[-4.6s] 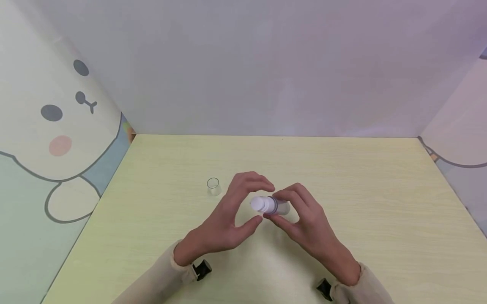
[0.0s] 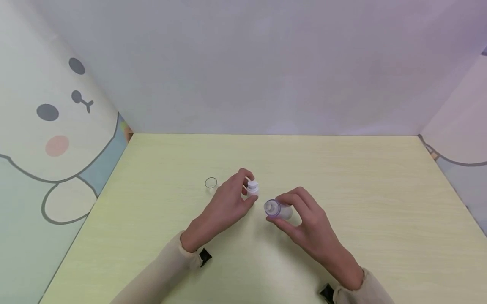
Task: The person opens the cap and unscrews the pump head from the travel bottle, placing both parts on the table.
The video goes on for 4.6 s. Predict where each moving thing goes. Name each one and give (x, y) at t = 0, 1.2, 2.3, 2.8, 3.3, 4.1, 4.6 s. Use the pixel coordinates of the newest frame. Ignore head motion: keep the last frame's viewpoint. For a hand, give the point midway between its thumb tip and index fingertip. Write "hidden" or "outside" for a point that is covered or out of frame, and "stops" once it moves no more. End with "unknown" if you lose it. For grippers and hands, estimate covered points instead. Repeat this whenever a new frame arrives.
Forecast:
clear travel bottle: (279, 209) (278, 210) (279, 210) (279, 209) (279, 209) (284, 199) (287, 193)
left hand: (255, 190) (252, 190) (249, 193) (249, 192) (245, 192) (237, 200) (233, 204)
right hand: (274, 214) (273, 214) (274, 213) (273, 213) (273, 213) (282, 202) (286, 196)

